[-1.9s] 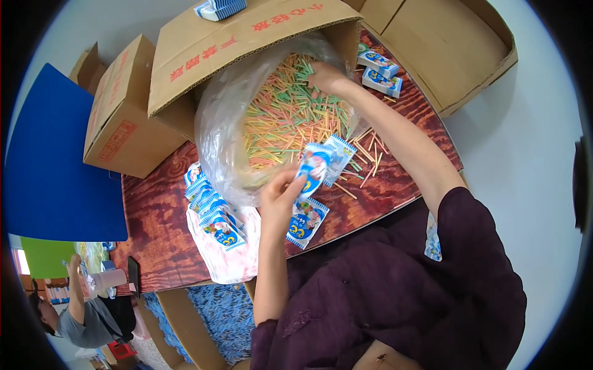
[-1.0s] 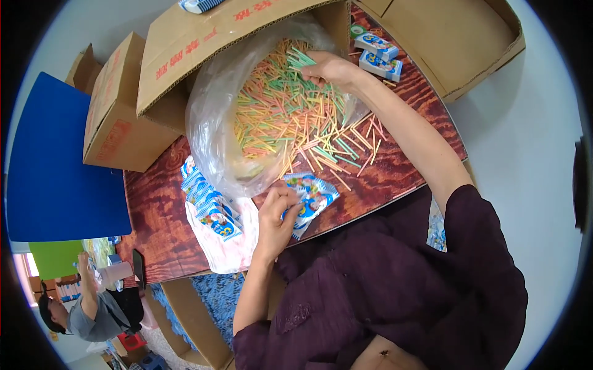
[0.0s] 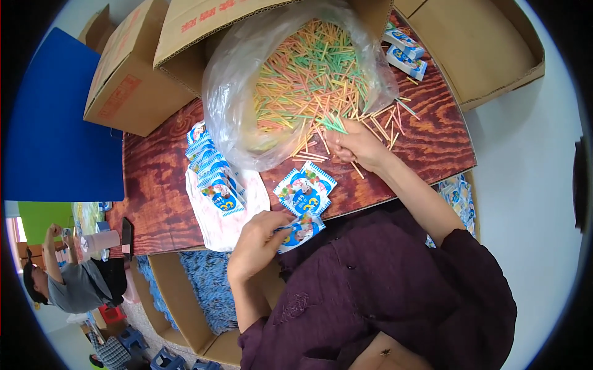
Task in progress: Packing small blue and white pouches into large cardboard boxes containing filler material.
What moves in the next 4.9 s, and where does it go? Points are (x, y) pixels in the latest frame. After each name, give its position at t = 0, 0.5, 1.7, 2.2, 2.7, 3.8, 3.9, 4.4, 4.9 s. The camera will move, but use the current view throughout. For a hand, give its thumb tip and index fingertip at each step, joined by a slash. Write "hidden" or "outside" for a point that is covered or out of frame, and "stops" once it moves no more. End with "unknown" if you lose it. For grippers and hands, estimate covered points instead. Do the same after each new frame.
blue and white pouch: (301, 231) (291, 182) (297, 184) (309, 213) (304, 205) (295, 201) (289, 203) (308, 188) (337, 147)
bunch of green candy sticks: (333, 124) (330, 147) (337, 161) (329, 117) (339, 60) (333, 169) (336, 169) (350, 105) hidden
left hand: (285, 230)/(286, 222) (279, 187)/(275, 185) (287, 195)/(286, 187) (296, 222)/(296, 213) (293, 212)/(292, 207) (279, 216)/(276, 213) (273, 216)/(270, 212) (291, 198)/(290, 192) (319, 159)/(320, 156)
right hand: (327, 133)/(329, 136) (314, 156)/(318, 144) (318, 174)/(320, 171) (312, 119)/(315, 120) (318, 60)/(312, 66) (319, 170)/(321, 165) (320, 171)/(321, 167) (327, 111)/(328, 110) (319, 161)/(314, 151)

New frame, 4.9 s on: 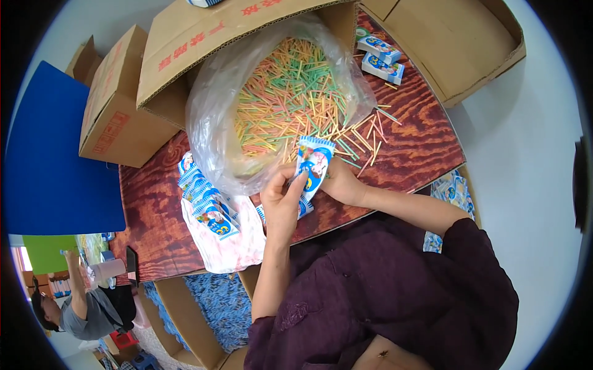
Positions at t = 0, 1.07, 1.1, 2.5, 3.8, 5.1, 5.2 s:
blue and white pouch: (312, 168) (272, 178) (278, 182) (315, 199) (242, 227) (222, 227) (222, 227)
blue and white pouch: (296, 209) (296, 209) (296, 209) (296, 209) (296, 209) (281, 203) (279, 203)
bunch of green candy sticks: hidden (326, 179) (326, 174) (322, 167) hidden hidden hidden
left hand: (304, 177)/(305, 174) (265, 187)/(266, 183) (269, 193)/(270, 189) (302, 203)/(302, 197) (232, 223)/(233, 222) (271, 210)/(268, 210) (277, 210)/(271, 210)
right hand: (305, 178)/(299, 169) (309, 186)/(304, 174) (309, 182)/(305, 173) (303, 142)/(289, 150) (316, 210)/(300, 188) (287, 199)/(281, 186) (290, 198)/(287, 189)

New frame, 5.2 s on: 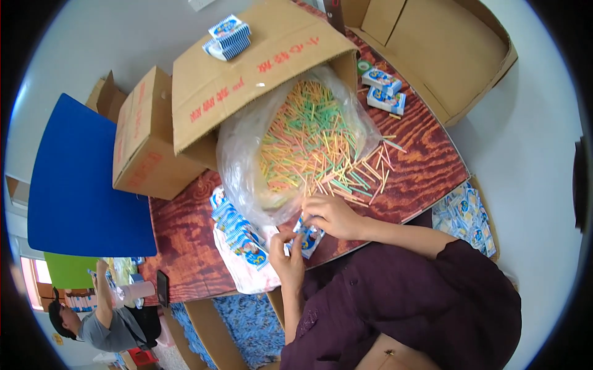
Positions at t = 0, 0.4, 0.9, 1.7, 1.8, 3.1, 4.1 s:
blue and white pouch: (301, 231) (310, 222) (315, 238) (277, 245) (275, 247) (290, 138) (303, 185)
bunch of multicolored candy sticks: hidden hidden hidden hidden hidden (327, 175) (318, 140)
left hand: (300, 237)/(295, 237) (314, 229)/(311, 230) (309, 249)/(308, 251) (273, 254)/(273, 257) (272, 255)/(273, 258) (289, 145)/(294, 146) (302, 194)/(306, 188)
right hand: (311, 226)/(308, 219) (322, 218)/(331, 213) (315, 173)/(318, 174) (303, 143)/(301, 134) (305, 135)/(303, 129) (314, 161)/(308, 173) (316, 139)/(315, 145)

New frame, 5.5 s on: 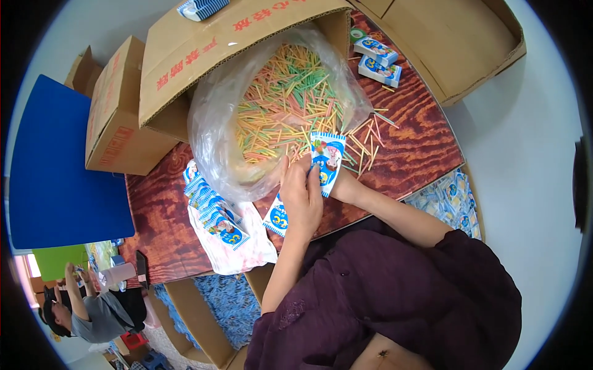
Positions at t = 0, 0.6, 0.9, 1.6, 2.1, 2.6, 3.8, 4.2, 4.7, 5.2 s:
blue and white pouch: (325, 163) (252, 195) (333, 198) (264, 201) (266, 207) (316, 203) (304, 213) (314, 225) (304, 225) (280, 238)
bunch of multicolored candy sticks: hidden (325, 191) (326, 193) (328, 199) (329, 198) (332, 160) (305, 213) hidden hidden hidden
left hand: (314, 169)/(312, 164) (257, 205)/(259, 201) (322, 204)/(322, 201) (261, 209)/(267, 206) (267, 217)/(268, 211) (304, 210)/(301, 209) (307, 218)/(295, 196) (311, 225)/(310, 206) (311, 224)/(309, 215) (281, 238)/(280, 232)
right hand: (305, 182)/(303, 171) (318, 195)/(317, 192) (315, 201)/(313, 194) (317, 208)/(316, 201) (318, 204)/(318, 202) (319, 130)/(307, 141) (324, 215)/(295, 198) (330, 226)/(307, 214) (322, 223)/(301, 206) (313, 230)/(294, 213)

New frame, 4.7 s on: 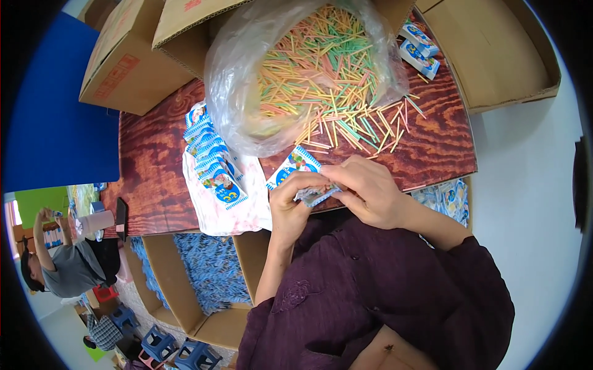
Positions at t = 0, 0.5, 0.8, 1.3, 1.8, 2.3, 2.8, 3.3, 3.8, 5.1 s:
blue and white pouch: (317, 193) (282, 204) (217, 190) (228, 193) stops
blue and white pouch: (293, 168) (293, 168) (293, 168) (295, 169) (277, 165) (291, 167) (318, 166) (299, 165) (276, 175) (334, 108)
bunch of yellow candy sticks: hidden hidden hidden hidden hidden hidden hidden hidden (263, 107) (335, 155)
left hand: (321, 194)/(322, 184) (284, 204)/(284, 197) (227, 193)/(214, 188) (291, 172)/(276, 164) (264, 184)/(263, 155) (304, 184)/(298, 185) (303, 172)/(302, 172) (285, 173)/(285, 173) (267, 182)/(268, 183) (318, 112)/(328, 118)
right hand: (339, 195)/(327, 170) (326, 201)/(312, 177) (327, 184)/(314, 170) (335, 169)/(326, 160) (338, 162)/(331, 150) (315, 176)/(322, 171) (323, 160)/(326, 151) (289, 102)/(292, 95) (273, 103)/(273, 92) (327, 139)/(322, 147)

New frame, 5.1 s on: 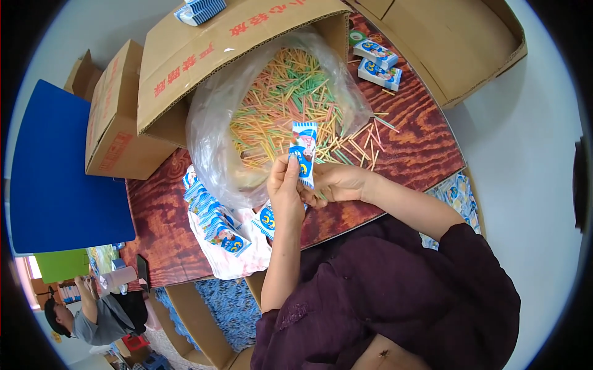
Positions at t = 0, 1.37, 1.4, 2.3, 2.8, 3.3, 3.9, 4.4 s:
blue and white pouch: (302, 154) (257, 209) (260, 209) (299, 216) (290, 220) (301, 224) (312, 217) (318, 217)
bunch of yellow candy sticks: (316, 192) hidden hidden (330, 195) (316, 188) (322, 193) (319, 180) (319, 183)
left hand: (292, 158)/(302, 161) (257, 221)/(262, 215) (259, 220)/(264, 214) (285, 218)/(285, 218) (287, 220)/(286, 223) (291, 222)/(289, 223) (300, 221)/(302, 221) (303, 217)/(304, 216)
right hand: (305, 180)/(304, 187) (343, 192)/(344, 188) (345, 192)/(345, 187) (315, 196)/(312, 188) (299, 199)/(301, 201) (300, 200)/(305, 198) (300, 151)/(281, 155) (302, 148)/(280, 156)

